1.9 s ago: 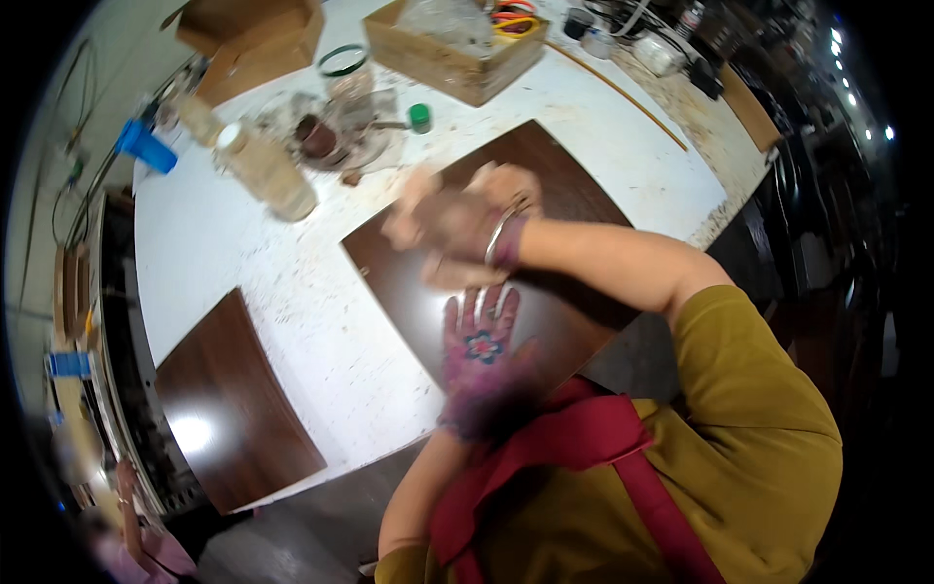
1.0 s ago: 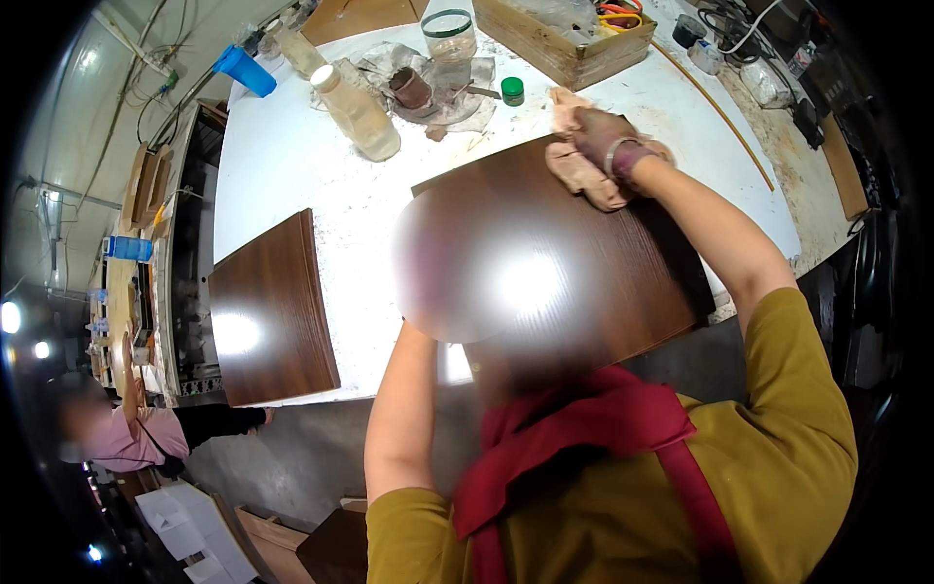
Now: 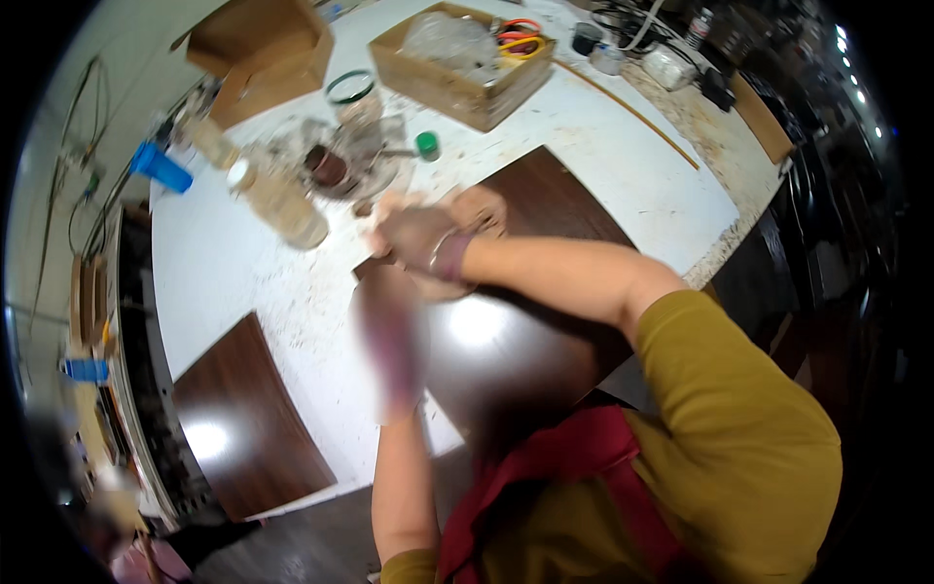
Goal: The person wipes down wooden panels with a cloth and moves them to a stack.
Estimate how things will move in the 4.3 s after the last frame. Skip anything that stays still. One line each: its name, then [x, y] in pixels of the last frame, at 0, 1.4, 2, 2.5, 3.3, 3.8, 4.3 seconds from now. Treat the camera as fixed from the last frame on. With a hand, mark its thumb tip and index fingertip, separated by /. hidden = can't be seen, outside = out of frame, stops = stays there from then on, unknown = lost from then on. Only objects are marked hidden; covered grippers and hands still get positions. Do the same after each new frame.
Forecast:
peach wiping cloth: [444, 237] [505, 401] [373, 461] [379, 457] [725, 297] [596, 288] [584, 366]
dark brown wooden panel: [245, 423] [245, 423] [255, 413] [246, 462] [476, 322] [470, 324] [481, 313]
left hand: [402, 297]/[369, 280] [382, 292]/[365, 284] [235, 494]/[225, 496] [217, 547]/[219, 532] [391, 417]/[397, 396] [412, 383]/[424, 381] [430, 380]/[428, 372]
right hand: [398, 237]/[404, 232] [514, 452]/[512, 447] [337, 449]/[344, 448] [345, 465]/[349, 466] [751, 246]/[726, 225] [585, 286]/[584, 265] [563, 375]/[558, 366]

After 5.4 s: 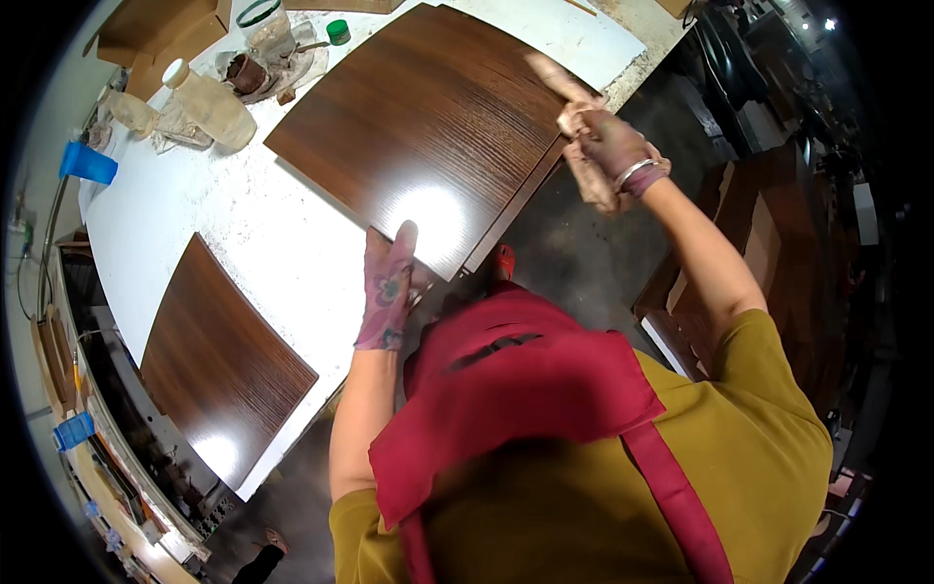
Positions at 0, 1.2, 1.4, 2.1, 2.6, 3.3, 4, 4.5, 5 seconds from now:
peach wiping cloth: [590, 143] [627, 95] [620, 69] [485, 50] [468, 51] [521, 48] [470, 33] [519, 50] [501, 56]
dark brown wooden panel: [426, 131] [445, 134] [430, 143] [432, 159] stops
left hand: [405, 226]/[405, 227] [408, 116]/[395, 90] [374, 56]/[351, 41] [390, 56]/[366, 48] [386, 58]/[362, 51] [391, 55]/[370, 57] [395, 49]/[374, 52] stops
right hand: [577, 139]/[578, 122] [630, 68]/[631, 64] [630, 63]/[625, 54] [476, 38]/[475, 42] [453, 33]/[452, 42] [506, 27]/[501, 29] [451, 10]/[453, 13] [499, 34]/[493, 28] [471, 32]/[467, 39]

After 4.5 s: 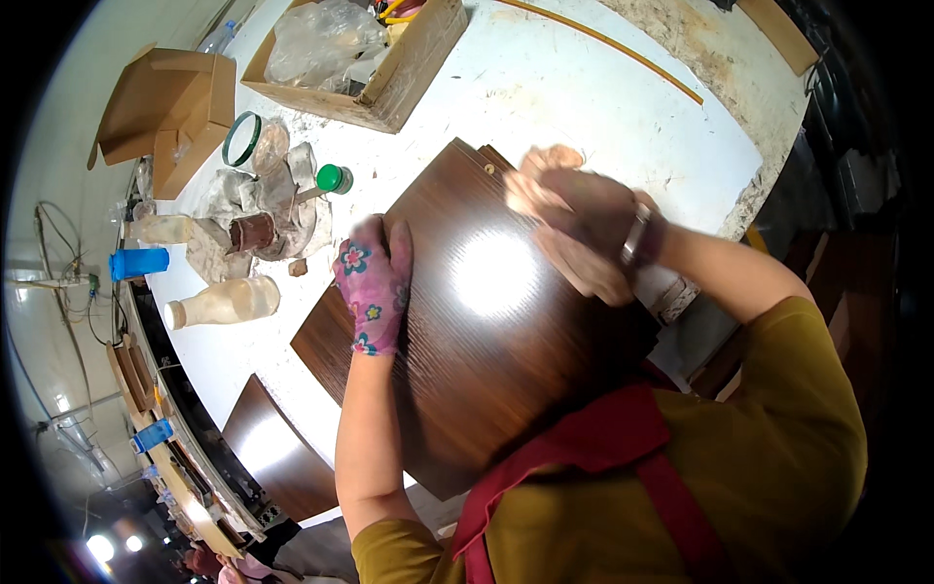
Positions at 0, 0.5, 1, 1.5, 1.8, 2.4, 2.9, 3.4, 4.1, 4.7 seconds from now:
peach wiping cloth: [566, 231] [549, 210] [635, 286] [659, 363] [606, 333] [775, 315] [421, 338] [547, 128] [333, 328] [602, 170]
dark brown wooden panel: [461, 314] [461, 314] [461, 314] [450, 302] [448, 299] [467, 281] [471, 304] [477, 295] [488, 294] [478, 296]
left hand: [401, 226]/[380, 226] [399, 225]/[380, 224] [394, 219]/[379, 227] [345, 353]/[304, 338] [366, 361]/[328, 342] [369, 379]/[369, 361] [366, 392]/[361, 363] [366, 394]/[358, 370] [379, 387]/[361, 367] [362, 400]/[361, 374]
right hand: [541, 198]/[532, 184] [505, 176]/[503, 177] [624, 282]/[624, 270] [642, 374]/[650, 321] [597, 352]/[592, 329] [830, 328]/[829, 276] [419, 366]/[391, 333] [507, 104]/[514, 114] [308, 339]/[309, 325] [555, 135]/[552, 142]

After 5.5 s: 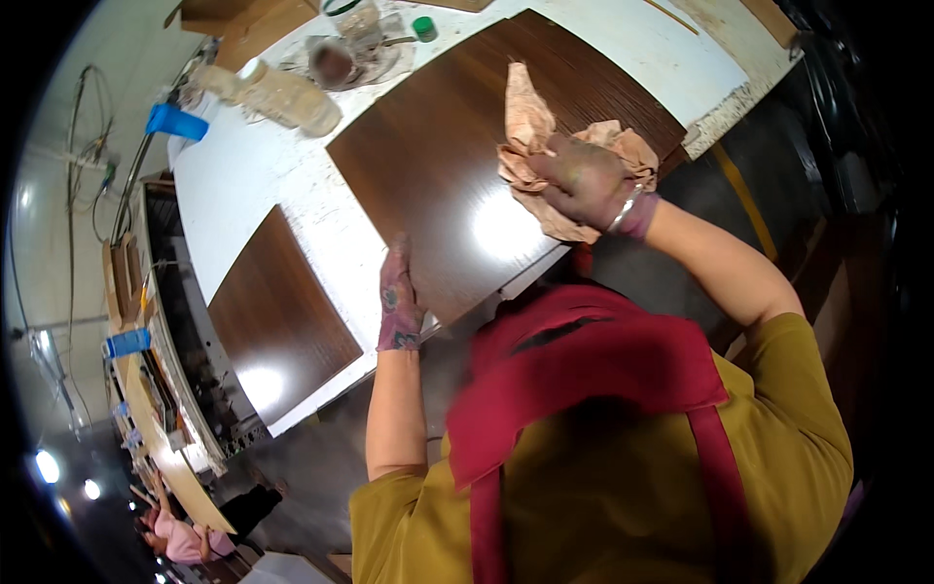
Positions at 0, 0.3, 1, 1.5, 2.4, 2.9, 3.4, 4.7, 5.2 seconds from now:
peach wiping cloth: [562, 168] [592, 92] [753, 52] [708, 35] [651, 134] [736, 148] [634, 148] [539, 217] [515, 247]
dark brown wooden panel: [482, 158] [449, 140] [615, 85] [531, 135] [514, 141] [535, 133] [537, 126] stops
left hand: [397, 234]/[415, 228] [260, 142]/[282, 88] [411, 145]/[382, 151] [423, 160]/[390, 167] [431, 160]/[381, 166] [428, 153]/[377, 123] [476, 59]/[447, 42] [498, 111]/[479, 78] [503, 108]/[486, 77]
right hand: [551, 191]/[535, 167] [546, 50]/[532, 54] [731, 37]/[721, 34] [684, 5]/[682, 3] [645, 143]/[640, 116] [738, 132]/[743, 118] [628, 147]/[618, 152] [519, 257]/[519, 250] [507, 300]/[496, 289]

